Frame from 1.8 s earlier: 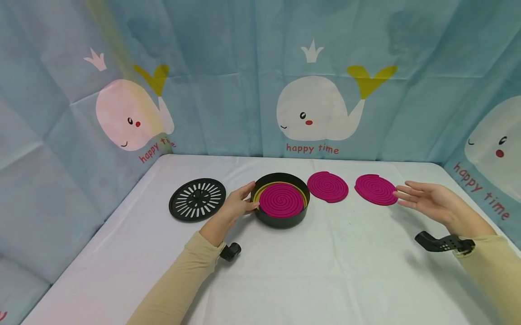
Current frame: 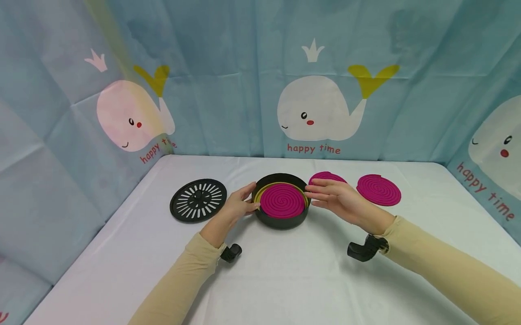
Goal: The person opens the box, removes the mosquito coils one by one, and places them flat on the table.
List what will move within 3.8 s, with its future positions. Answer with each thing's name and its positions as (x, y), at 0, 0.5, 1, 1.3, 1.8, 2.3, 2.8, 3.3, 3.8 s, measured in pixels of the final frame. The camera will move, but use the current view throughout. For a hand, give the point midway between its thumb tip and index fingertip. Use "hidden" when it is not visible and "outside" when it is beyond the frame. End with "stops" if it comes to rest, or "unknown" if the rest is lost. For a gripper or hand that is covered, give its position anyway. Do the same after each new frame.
magenta mosquito coil: (282, 200) (282, 200) (282, 201) (282, 201) (281, 199) (280, 197) (279, 196) (283, 192) (304, 183)
right hand: (312, 184) (298, 178) (289, 180) (288, 181) (291, 176) (287, 177) (284, 184) (291, 180) (312, 171)

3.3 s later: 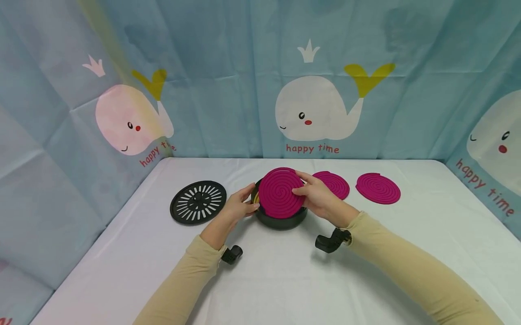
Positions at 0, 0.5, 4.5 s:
magenta mosquito coil: (282, 192) (302, 183) hidden
right hand: (290, 180) (310, 171) unknown

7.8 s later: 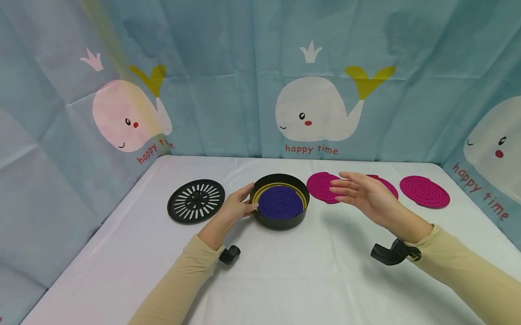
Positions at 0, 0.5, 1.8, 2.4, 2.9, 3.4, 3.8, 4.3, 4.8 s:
purple mosquito coil: (280, 202) (280, 202) (280, 203) (279, 202) (277, 200) (276, 197) (275, 197) (286, 193) (311, 196)
right hand: (339, 174) (313, 181) (285, 182) (286, 184) (287, 178) (285, 180) (283, 186) (297, 182) (323, 185)

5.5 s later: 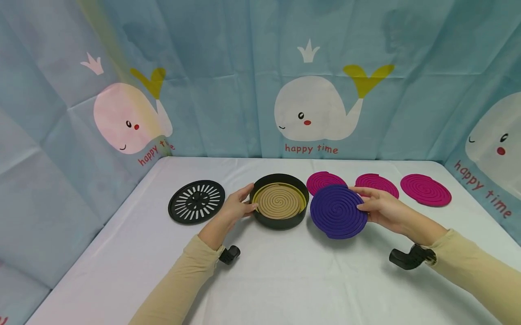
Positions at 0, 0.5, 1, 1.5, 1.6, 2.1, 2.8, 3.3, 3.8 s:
purple mosquito coil: (339, 211) (342, 227) (342, 230) stops
right hand: (348, 198) (348, 213) (350, 215) (359, 210) (361, 210) (364, 209) (349, 191) (319, 179) (292, 177)

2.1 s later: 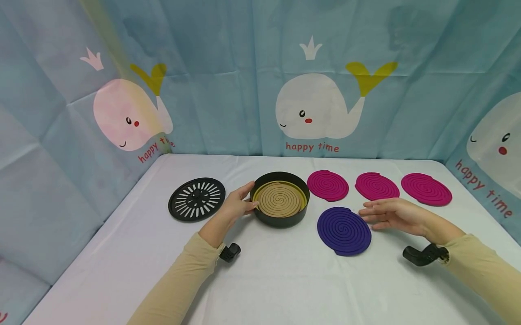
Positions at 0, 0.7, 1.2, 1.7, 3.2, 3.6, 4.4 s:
right hand: (365, 208) (350, 190) (320, 177) (293, 176) (281, 176) (285, 174) (279, 182)

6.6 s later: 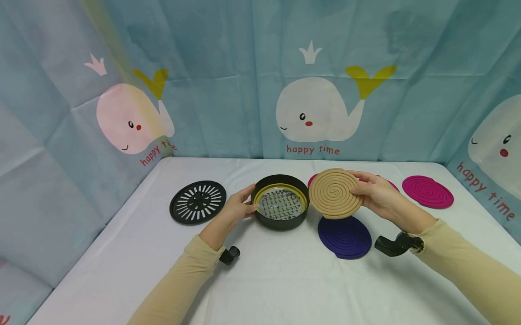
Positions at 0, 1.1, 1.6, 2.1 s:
tan mosquito coil: (335, 193) hidden hidden (400, 228)

